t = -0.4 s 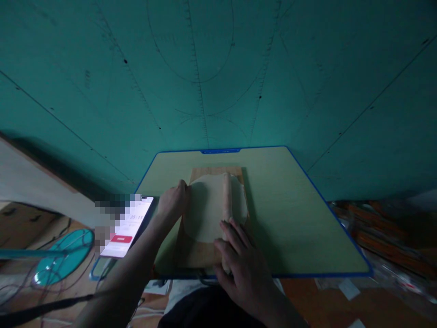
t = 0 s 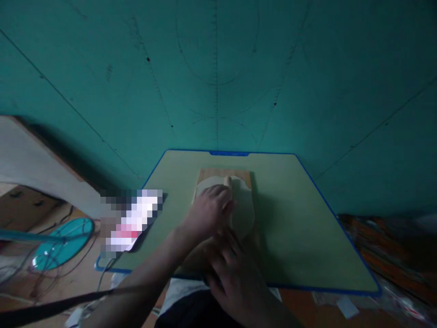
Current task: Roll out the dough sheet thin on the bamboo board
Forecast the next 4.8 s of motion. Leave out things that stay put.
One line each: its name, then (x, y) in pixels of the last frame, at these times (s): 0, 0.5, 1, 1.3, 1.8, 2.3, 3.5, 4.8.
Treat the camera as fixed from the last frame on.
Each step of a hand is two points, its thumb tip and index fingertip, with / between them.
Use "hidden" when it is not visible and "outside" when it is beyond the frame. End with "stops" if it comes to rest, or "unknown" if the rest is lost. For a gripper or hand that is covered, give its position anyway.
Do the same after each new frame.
wooden rolling pin: (229, 211) (201, 212) (199, 212) (194, 212) (205, 212) (209, 220) stops
smartphone with lit screen: (137, 220) (137, 220) (137, 220) (137, 220) (137, 220) (137, 220) (132, 229) (126, 236)
left hand: (230, 200)/(229, 196) (202, 208)/(206, 192) (206, 208)/(208, 190) (190, 213)/(197, 211) (179, 232)/(187, 224) unknown
right hand: (211, 270)/(204, 250) (143, 297)/(153, 281) (176, 282)/(168, 279) (155, 284)/(155, 281) (196, 284)/(181, 255) (212, 270)/(206, 253) (217, 272)/(212, 254) (215, 269)/(206, 253)

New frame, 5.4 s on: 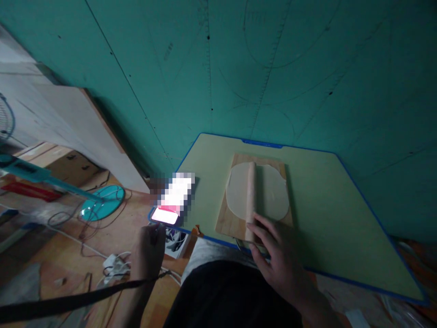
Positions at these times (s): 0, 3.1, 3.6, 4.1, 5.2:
wooden rolling pin: (251, 199) (286, 196) (286, 196) (285, 196) (282, 198)
right hand: (254, 242)/(246, 225) (282, 225)/(281, 209) (282, 224)/(281, 209) (278, 225)/(277, 210) (281, 225)/(284, 207)

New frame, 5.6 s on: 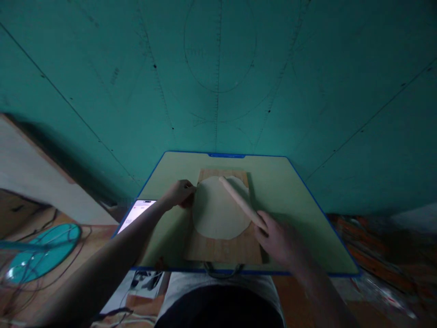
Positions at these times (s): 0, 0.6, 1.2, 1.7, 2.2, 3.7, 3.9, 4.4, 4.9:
wooden rolling pin: (242, 202) (230, 187) (221, 188) (220, 194) (222, 198) (186, 176) (179, 182) (184, 184) (184, 184)
left hand: (195, 188)/(195, 194) (193, 186)/(192, 193) (197, 184)/(197, 185) (189, 196)/(195, 193) (209, 168)/(210, 170) (181, 187)/(177, 195) (178, 185)/(170, 197) (202, 182)/(198, 183) (204, 185)/(201, 190)
right hand: (257, 227)/(254, 221) (248, 200)/(247, 198) (240, 187)/(244, 193) (243, 197)/(242, 200) (251, 201)/(239, 200) (252, 200)/(259, 207) (248, 208)/(257, 219) (244, 191)/(244, 194) (234, 178)/(232, 180)

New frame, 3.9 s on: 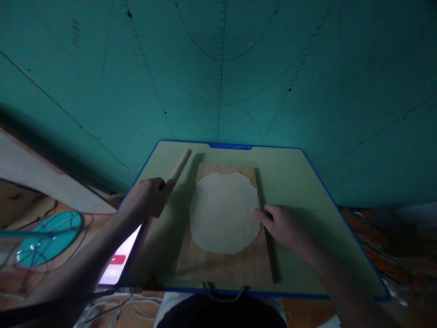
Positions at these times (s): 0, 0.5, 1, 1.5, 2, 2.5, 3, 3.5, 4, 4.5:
left hand: (172, 184)/(164, 198) (201, 181)/(196, 181) (204, 184)/(201, 188) (206, 179)/(204, 180) (202, 193)/(192, 200) (197, 197)/(192, 205) (200, 200)/(194, 209) (201, 201)/(194, 208) (209, 198)/(209, 197) (209, 223)/(196, 230)
right hand: (255, 211)/(266, 225) (252, 191)/(251, 194) (240, 175)/(237, 178) (241, 170)/(241, 171) (251, 173)/(249, 173) (257, 173)/(253, 172) (259, 166)/(252, 163) (264, 161)/(255, 155) (210, 170)/(204, 173) (187, 186)/(207, 195)

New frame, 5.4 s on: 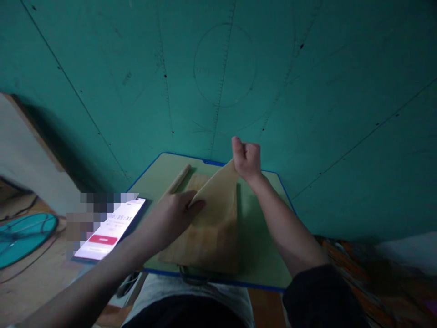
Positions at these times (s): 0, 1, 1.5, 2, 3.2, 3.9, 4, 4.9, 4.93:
wooden rolling pin: (174, 187) (174, 187) (174, 187) (176, 183) (222, 190) (223, 188) (224, 186) stops
round dough sheet: (217, 196) (207, 219) (204, 216) stops
left hand: (202, 203)/(193, 214) (195, 188)/(194, 194) (186, 185)/(184, 186) (173, 190)/(168, 196) (219, 183)/(220, 174) (221, 182)/(219, 171) (221, 179)/(221, 171) (222, 178)/(219, 169) (223, 177)/(219, 168)
right hand: (231, 137)/(235, 162) (224, 193)/(227, 197) (228, 191)/(225, 188) (223, 242)/(222, 219) (234, 184)/(239, 178) (232, 184)/(238, 179) (233, 178)/(238, 176) stops

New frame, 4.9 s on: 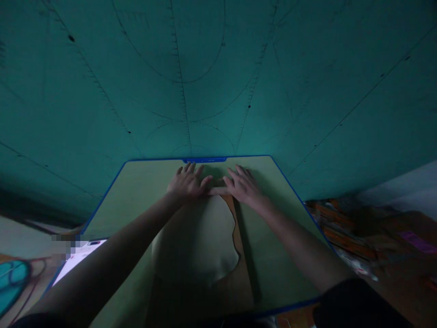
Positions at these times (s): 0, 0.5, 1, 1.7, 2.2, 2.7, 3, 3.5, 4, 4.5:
wooden rolling pin: (214, 191) (216, 202) (211, 207) (264, 204) (283, 226) stops
round dough sheet: (197, 240) (197, 240) (197, 240) (195, 236) (194, 236) (135, 281) (151, 296) (236, 292) (201, 286) (233, 311)
left hand: (210, 178)/(203, 167) (213, 198)/(205, 178) (191, 197)/(191, 183) (171, 204)/(166, 207) (181, 190)/(182, 188) (165, 199)/(175, 181) (31, 258)/(63, 233) (222, 243)/(217, 238) (171, 238)/(180, 217) (211, 261)/(211, 258)
right hand: (223, 177)/(226, 170) (226, 203)/(231, 185) (233, 208)/(229, 198) (279, 216)/(278, 213) (227, 205)/(228, 192) (207, 188)/(197, 199) (242, 197)/(231, 205) (204, 230)/(211, 213) (242, 233)/(235, 235) (272, 270)/(257, 250)

